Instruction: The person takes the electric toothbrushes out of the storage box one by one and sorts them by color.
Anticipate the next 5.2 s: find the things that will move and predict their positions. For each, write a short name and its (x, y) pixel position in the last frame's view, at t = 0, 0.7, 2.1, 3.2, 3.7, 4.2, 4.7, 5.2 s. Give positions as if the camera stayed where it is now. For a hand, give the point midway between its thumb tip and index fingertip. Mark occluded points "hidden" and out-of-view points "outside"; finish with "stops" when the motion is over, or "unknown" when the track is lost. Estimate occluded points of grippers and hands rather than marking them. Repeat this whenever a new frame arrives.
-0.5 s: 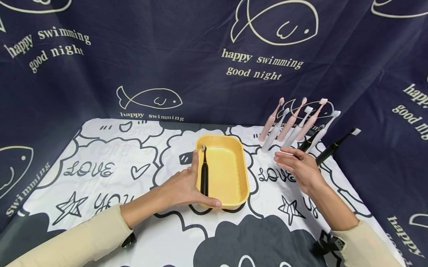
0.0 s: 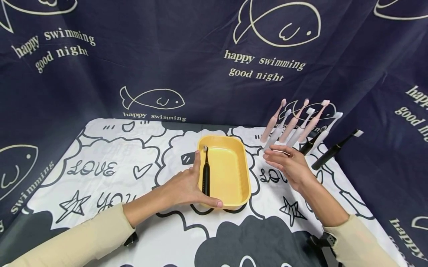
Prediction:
right hand: (273, 151) (249, 149) (217, 155) (212, 163) (210, 166) (209, 167) (210, 168) (212, 165)

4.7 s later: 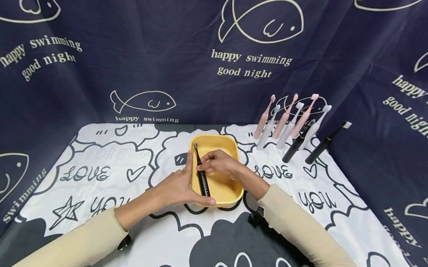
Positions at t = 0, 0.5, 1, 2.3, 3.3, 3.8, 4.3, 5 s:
black electric toothbrush: (201, 175) (203, 172) (206, 169) (230, 156) (246, 149) (254, 146) (259, 145) (266, 142)
right hand: (202, 167) (204, 164) (206, 159) (236, 143) (257, 137) (265, 134) (272, 133) (274, 134)

